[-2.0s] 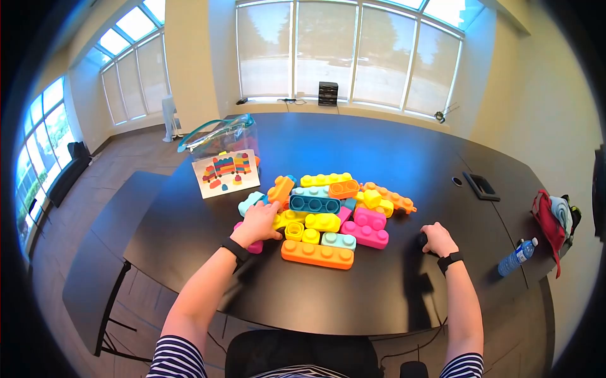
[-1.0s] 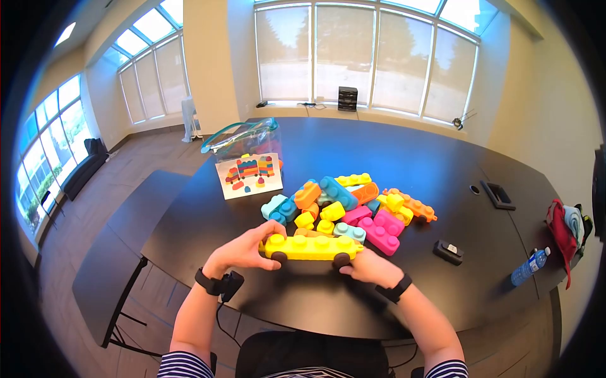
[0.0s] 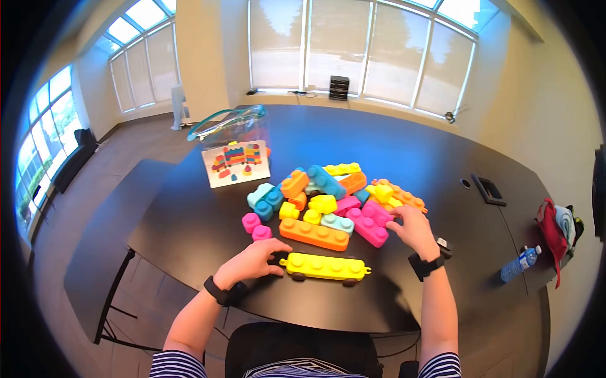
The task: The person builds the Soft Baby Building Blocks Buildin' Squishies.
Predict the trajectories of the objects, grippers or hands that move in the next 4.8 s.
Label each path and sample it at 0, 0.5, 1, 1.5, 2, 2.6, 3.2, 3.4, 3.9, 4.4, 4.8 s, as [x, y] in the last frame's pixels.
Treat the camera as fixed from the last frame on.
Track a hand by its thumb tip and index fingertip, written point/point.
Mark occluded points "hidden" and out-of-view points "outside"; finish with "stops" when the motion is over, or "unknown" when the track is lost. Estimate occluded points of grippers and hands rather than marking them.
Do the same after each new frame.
small pink one-stud block: [262, 233] [265, 235] [298, 258] stops
pink three-stud block: [367, 228] [367, 228] [367, 228] [367, 228] [367, 228] [367, 227] [339, 262] [337, 263] [334, 264] [325, 265] [326, 265]
left hand: [283, 272]/[291, 249] [261, 245]/[270, 223] [299, 271]/[305, 247] [296, 268]/[304, 249] [295, 268]/[304, 250] [298, 274]/[303, 249] [301, 275]/[305, 250] [301, 274]/[304, 250] [301, 275]/[303, 251] [281, 239]/[294, 219] [282, 210]/[291, 200]
right hand: [388, 225]/[392, 215] [347, 282]/[347, 255] [346, 285]/[346, 257] [346, 285]/[346, 256] [345, 286]/[346, 260] [373, 237]/[383, 224] [360, 272]/[353, 251] [357, 274]/[350, 257] [338, 271]/[338, 238] [327, 287]/[316, 248] [336, 278]/[318, 249]

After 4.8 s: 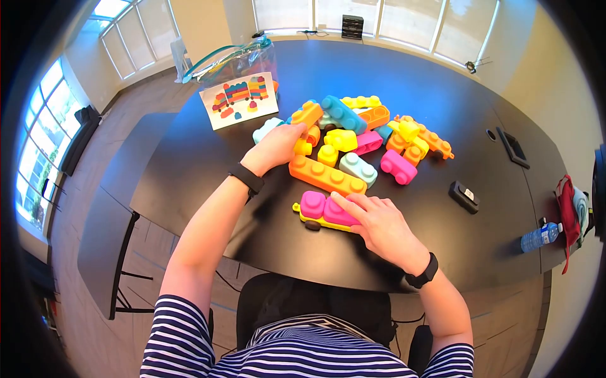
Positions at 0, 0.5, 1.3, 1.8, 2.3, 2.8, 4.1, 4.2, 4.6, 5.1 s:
small pink one-stud block: [313, 203] [306, 204] [304, 201] [300, 202] [298, 204] [296, 204] [300, 207] [296, 208] [301, 207] [301, 206]
pink three-stud block: [345, 213] [345, 211] [350, 214] [347, 214] [343, 219] [337, 221] [344, 228] [339, 227] [346, 227] [348, 225]
small yellow one-stud block: [302, 146] [326, 187] [324, 201] [319, 201] [316, 201] [315, 201] [320, 205] [320, 205] [326, 206] [326, 205]
light blue two-stud block: [358, 168] [358, 168] [358, 168] [357, 164] [356, 196] [350, 204] [358, 213] [359, 213] [367, 214] [368, 213]
orange two-stud block: [307, 115] [307, 115] [307, 115] [307, 115] [307, 115] [307, 115] [307, 115] [307, 115] [309, 115] [283, 149]
left hand: [293, 147]/[303, 135] [322, 205]/[335, 173] [319, 217]/[339, 188] [314, 219]/[334, 187] [312, 220]/[326, 184] [312, 218]/[323, 185] [318, 223]/[328, 192] [312, 172]/[319, 153] [312, 124]/[300, 110] [292, 140]/[291, 126]
right hand: [356, 228]/[336, 193] [350, 227]/[347, 183] [362, 189]/[357, 178] [364, 175]/[368, 160] [367, 214]/[368, 187] [359, 219]/[361, 201] [360, 224]/[365, 205] stops

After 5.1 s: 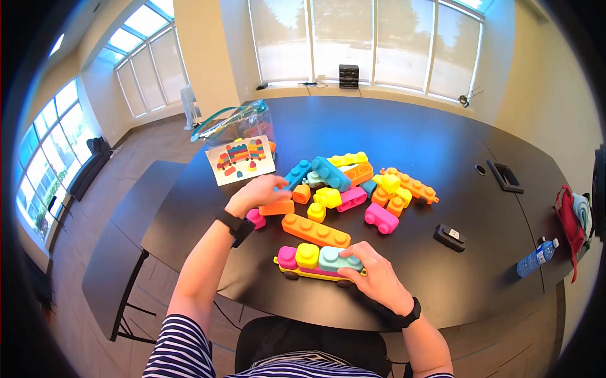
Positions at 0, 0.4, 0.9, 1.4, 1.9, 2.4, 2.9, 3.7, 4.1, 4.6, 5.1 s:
small yellow one-stud block: [307, 255] [310, 256] [305, 259] [299, 250] [290, 252] [293, 250] [295, 251] [293, 256] [287, 257] stops
light blue two-stud block: [339, 261] [343, 261] [340, 260] [337, 260] [329, 261] [330, 260] [327, 268] [323, 270] [315, 270] stops
small orange one-stud block: [301, 194] [307, 209] [320, 240] [321, 249] [311, 250] [312, 249] [314, 249] [314, 253] stops
small orange one-stud block: [395, 206] [395, 206] [395, 206] [395, 206] [395, 206] [396, 198] [338, 252] stops
teal four-stud block: [295, 176] [295, 176] [295, 176] [295, 176] [295, 176] [295, 176] [295, 176] [278, 188] [274, 190] [343, 221] [344, 222]
left hand: [285, 198]/[284, 186] [308, 197]/[299, 188] [318, 255]/[328, 228] [318, 266]/[328, 235] [313, 269]/[320, 234] [312, 267]/[315, 236] [312, 268]/[314, 238] [296, 276]/[301, 243] [287, 275]/[290, 246] stops
right hand: [340, 271]/[345, 255] [344, 271]/[348, 255] [337, 270]/[348, 240] [329, 270]/[338, 237] [394, 200]/[395, 189] [394, 197]/[401, 186] [331, 263]/[335, 242] [303, 183]/[286, 170] [301, 181]/[288, 171] [365, 234]/[358, 215] [332, 188]/[335, 167]

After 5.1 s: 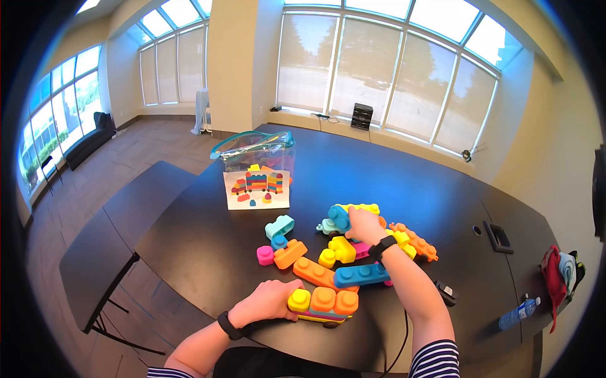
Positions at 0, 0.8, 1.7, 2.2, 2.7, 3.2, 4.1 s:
yellow wheeled train base: [317, 319] [318, 320] [319, 320] [319, 320] [318, 318] [314, 312] [311, 207]
pink three-stud block: hidden hidden hidden hidden hidden [322, 309] [321, 202]
small yellow one-stud block: [299, 300] [299, 301] [299, 300] [299, 300] [299, 300] [293, 294] [306, 187]
light blue two-stud block: [328, 316] [329, 315] [329, 315] [329, 315] [329, 314] [328, 305] [329, 195]
small orange one-stud block: [323, 300] [324, 300] [323, 300] [323, 300] [323, 299] [318, 289] [324, 181]
small orange one-stud block: [347, 302] [348, 302] [347, 303] [347, 303] [347, 302] [343, 289] [339, 184]
teal three-stud block: [340, 218] [364, 267] stops
medium orange block: [373, 226] [373, 226] hidden hidden [388, 249] stops
yellow four-stud block: [361, 209] [361, 209] [361, 209] [350, 212] [359, 189] [396, 308] [399, 312]
right hand: [346, 236]/[351, 217] [381, 233]/[374, 217] [348, 236]/[343, 221] [347, 205]/[341, 201] [364, 200]/[362, 181] [400, 318]/[390, 301] [394, 327]/[385, 307]

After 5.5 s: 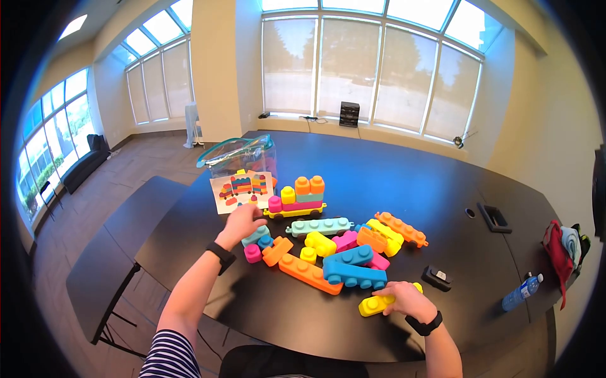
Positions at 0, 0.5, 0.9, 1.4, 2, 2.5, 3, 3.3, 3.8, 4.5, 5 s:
light blue wheeled train base: [320, 227] [324, 225] [324, 252] [321, 311] [315, 313] [315, 313] [308, 314] stops
orange four-stud block: [310, 273] [310, 273] [310, 273] [310, 273] [318, 273] [324, 297] [316, 303] stops
left hand: [264, 224]/[258, 215] [301, 240]/[305, 222] [287, 272]/[302, 243] [290, 320]/[305, 295] [290, 272]/[297, 256] [301, 305]/[304, 282] [286, 316]/[300, 283] [287, 318]/[297, 290] [292, 317]/[297, 291] stops
right hand: [385, 315]/[375, 294] [383, 304]/[386, 284] [384, 300]/[390, 281] [385, 298]/[390, 280] [368, 272]/[373, 262] [336, 316]/[339, 290] [331, 315]/[331, 293] stops

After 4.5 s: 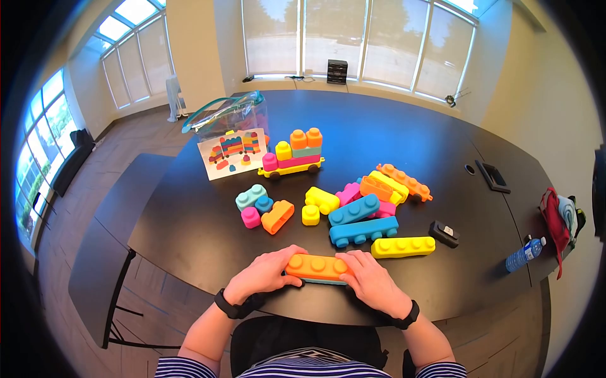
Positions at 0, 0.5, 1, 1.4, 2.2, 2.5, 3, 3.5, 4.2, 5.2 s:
light blue wheeled train base: [320, 282] [320, 282] [318, 280] [320, 280] [319, 281] [319, 282] [320, 282] [320, 282] [327, 286] [331, 286]
orange four-stud block: [320, 267] [320, 268] [321, 268] [322, 269] [321, 270] [320, 269] [320, 269] [320, 270] [330, 272] [334, 272]
small teal one-stud block: [263, 204] [263, 204] [263, 204] [267, 203] [297, 254] [294, 260] stops
yellow three-stud block: [389, 183] [389, 183] [389, 183] [389, 183] [389, 183] [389, 183] [389, 183] [389, 183] [389, 183] [401, 171]
left hand: [302, 284]/[304, 254] [302, 284]/[304, 254] [268, 222]/[277, 204] [261, 209]/[268, 197] [296, 260]/[307, 243] [298, 271]/[306, 249] [301, 276]/[305, 247] [301, 278]/[304, 249] stops
right hand: [342, 276]/[339, 256] [342, 276]/[339, 256] [343, 276]/[341, 256] [343, 276]/[342, 256] [340, 276]/[338, 255] [339, 277]/[338, 255] [340, 277]/[339, 255] [339, 277]/[339, 256] [402, 189]/[403, 182] [405, 187]/[413, 169]

